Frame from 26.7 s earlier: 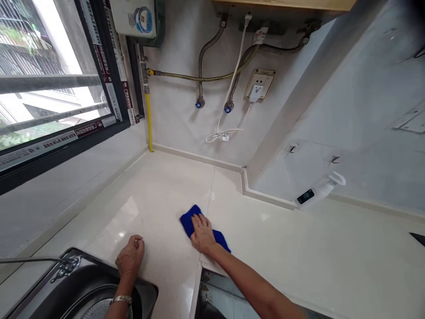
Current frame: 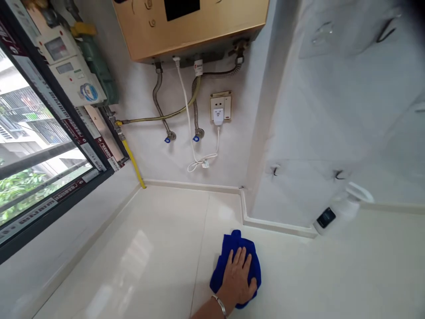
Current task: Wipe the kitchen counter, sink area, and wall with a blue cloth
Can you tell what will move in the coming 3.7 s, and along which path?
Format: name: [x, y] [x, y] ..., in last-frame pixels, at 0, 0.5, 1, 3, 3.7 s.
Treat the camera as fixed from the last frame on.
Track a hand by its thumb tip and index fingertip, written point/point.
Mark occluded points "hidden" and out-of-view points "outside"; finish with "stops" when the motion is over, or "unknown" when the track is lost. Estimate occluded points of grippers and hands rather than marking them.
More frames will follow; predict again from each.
blue cloth: [236, 268] [202, 308] [155, 316] [196, 204] [125, 261]
left hand: [256, 283]/[252, 256] outside/[221, 290] outside/[170, 308] [205, 202]/[204, 195] [135, 247]/[128, 243]

